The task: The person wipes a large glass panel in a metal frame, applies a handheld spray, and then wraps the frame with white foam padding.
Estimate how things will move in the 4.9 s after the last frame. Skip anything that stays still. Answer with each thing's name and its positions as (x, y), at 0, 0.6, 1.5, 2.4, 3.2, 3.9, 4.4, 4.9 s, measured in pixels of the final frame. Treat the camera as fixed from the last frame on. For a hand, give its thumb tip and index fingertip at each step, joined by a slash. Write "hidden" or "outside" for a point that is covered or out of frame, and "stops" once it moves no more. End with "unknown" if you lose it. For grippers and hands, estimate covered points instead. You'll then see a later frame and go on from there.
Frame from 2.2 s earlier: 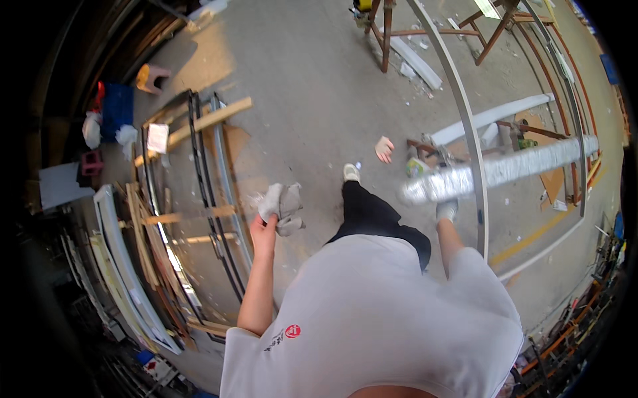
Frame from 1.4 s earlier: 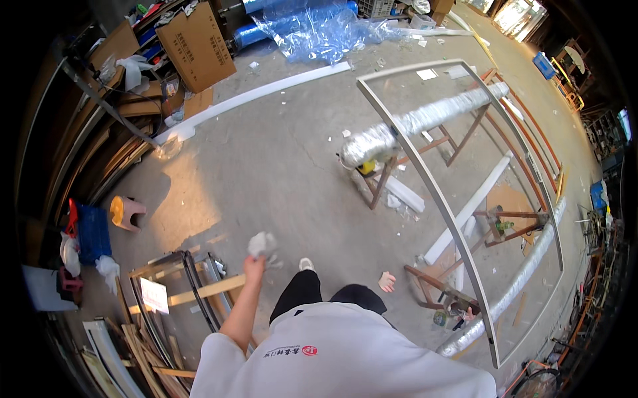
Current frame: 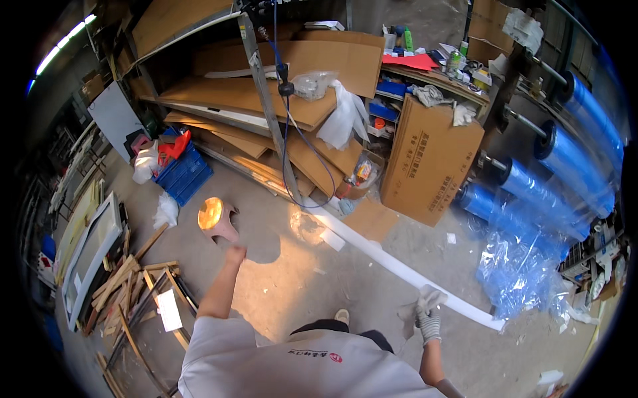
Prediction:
gray wiping rag: (420, 306) (412, 201) hidden hidden hidden hidden hidden hidden
black air spray gun with blue hose: (255, 12) (255, 12) (316, 58) outside hidden hidden hidden hidden
left hand: (244, 246)/(243, 252) (257, 33)/(246, 41) (298, 85)/(302, 85) (385, 370)/(362, 365) outside unknown
right hand: (419, 307)/(421, 310) (404, 203)/(409, 207) (345, 152)/(361, 148) outside unknown

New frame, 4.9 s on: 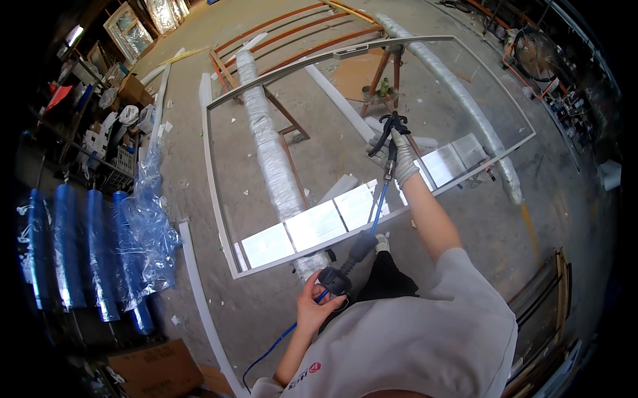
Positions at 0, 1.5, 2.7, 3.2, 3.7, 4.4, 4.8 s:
black air spray gun with blue hose: (392, 134) (518, 152) (515, 171) (519, 162) (536, 154) (550, 181) (501, 163)
left hand: (343, 296)/(322, 270) (413, 169)/(406, 170) (485, 176)/(480, 175) (488, 174)/(482, 173) (459, 148)/(453, 150) (490, 191)/(486, 193) (518, 223)/(511, 227)
right hand: (395, 127)/(379, 138) (519, 146)/(513, 151) (520, 178)/(512, 181) (522, 168)/(517, 172) (542, 154)/(533, 153) (552, 175)/(543, 180) (504, 175)/(508, 168)

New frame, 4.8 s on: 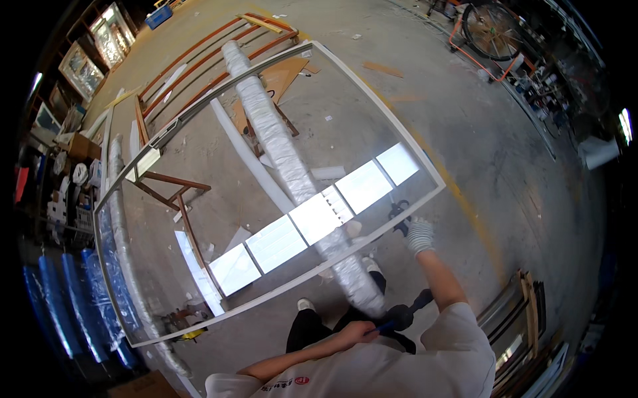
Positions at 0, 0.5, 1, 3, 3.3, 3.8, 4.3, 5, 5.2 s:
black air spray gun with blue hose: (402, 215) (355, 156) (357, 132) (392, 296) (280, 348) (220, 337) (185, 384) (172, 378) (154, 388)
left hand: (379, 334)/(373, 334) (380, 308)/(378, 312) (387, 280)/(385, 285) (304, 395)/(301, 393) outside outside outside outside outside
right hand: (406, 232)/(413, 220) (357, 173)/(364, 161) (361, 149)/(368, 140) (392, 294)/(378, 292) (273, 339)/(271, 342) (207, 326)/(219, 336) (179, 379)/(182, 385) (170, 380)/(173, 384) (150, 388)/(154, 392)

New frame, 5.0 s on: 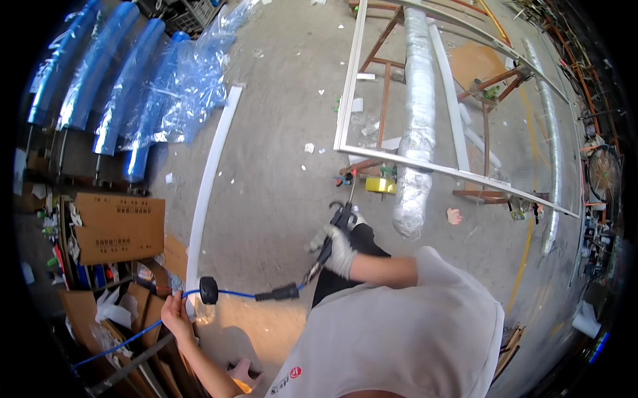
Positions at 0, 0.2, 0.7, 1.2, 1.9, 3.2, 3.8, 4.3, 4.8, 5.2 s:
black air spray gun with blue hose: (337, 227) (308, 232) (331, 82) (218, 172) hidden hidden hidden hidden hidden hidden
long white foam strip: (207, 184) (207, 184) (207, 184) (207, 184) (207, 184) (207, 184) (234, 161) (200, 111) (197, 39) (253, 101)
left hand: (182, 300)/(179, 293) (176, 296)/(173, 288) (146, 236)/(139, 226) (157, 292)/(152, 291) (178, 234)/(174, 236) (221, 138)/(221, 140) (230, 135)/(233, 133) (195, 88)/(198, 85) (204, 38)/(211, 21) (212, 103)/(251, 52)
right hand: (321, 228)/(323, 238) (298, 229)/(289, 241) (338, 70)/(321, 81) (225, 158)/(228, 165) (290, 145)/(302, 145) (305, 150)/(311, 155) (298, 149)/(301, 154) (266, 118)/(271, 123) (197, 88)/(218, 89) (229, 113)/(249, 114)

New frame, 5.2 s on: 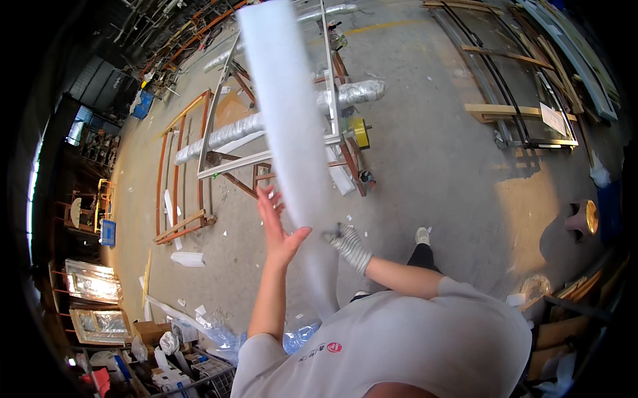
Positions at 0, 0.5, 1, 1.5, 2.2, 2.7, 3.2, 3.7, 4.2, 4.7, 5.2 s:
long white foam strip: (307, 189) (391, 155) (360, 114) (365, 87) (370, 78) (368, 80) (363, 90) (367, 114) (376, 118) (335, 103) (345, 114)
clear plastic scrap: hidden hidden hidden (358, 51) (355, 44) (263, 113) hidden hidden hidden hidden hidden
left hand: (311, 229)/(262, 192) (374, 258)/(365, 244) (361, 86)/(351, 78) (369, 146)/(336, 125) (364, 56)/(357, 49) (279, 114)/(264, 120) (368, 189)/(363, 196) (370, 131)/(359, 140) (384, 123)/(359, 133) (341, 96)/(306, 100) (326, 151)/(337, 169)
right hand: (321, 237)/(321, 226) (438, 62)/(420, 62) (352, 109)/(347, 106) (378, 28)/(362, 37) (368, 31)/(360, 41) (367, 32)/(360, 41) (353, 22)/(345, 31) (357, 61)/(349, 75) (354, 49)/(342, 70) (341, 75)/(340, 90) (339, 88)/(345, 90)

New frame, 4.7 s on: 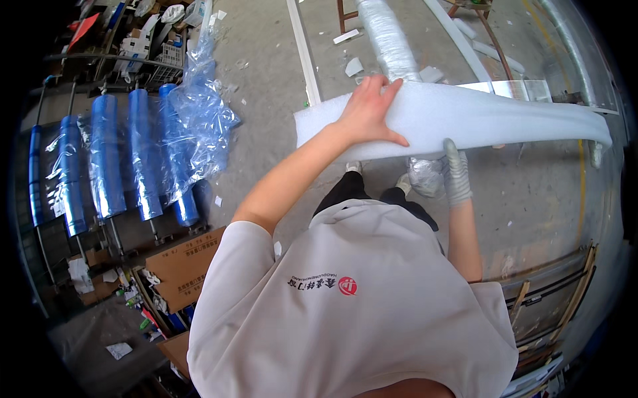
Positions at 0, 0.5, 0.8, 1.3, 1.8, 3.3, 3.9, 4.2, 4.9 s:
long white foam strip: (439, 117) (432, 120) (447, 128) (439, 125) (450, 121) (580, 126) (590, 104) (590, 101) (602, 104)
left hand: (404, 144)/(396, 85) (332, 123)/(327, 133) (330, 119)/(337, 131) (311, 110)/(324, 124) (323, 119)/(332, 131) (537, 106)/(531, 93) (561, 90)/(559, 75) (580, 89)/(576, 75) (598, 115)/(594, 92)
right hand: (449, 142)/(443, 132) (442, 132)/(456, 135) (466, 156)/(463, 153) (454, 149)/(451, 147) (454, 114)/(453, 112) (600, 154)/(594, 125) (607, 130)/(599, 120) (595, 113)/(591, 112) (615, 113)/(611, 113)

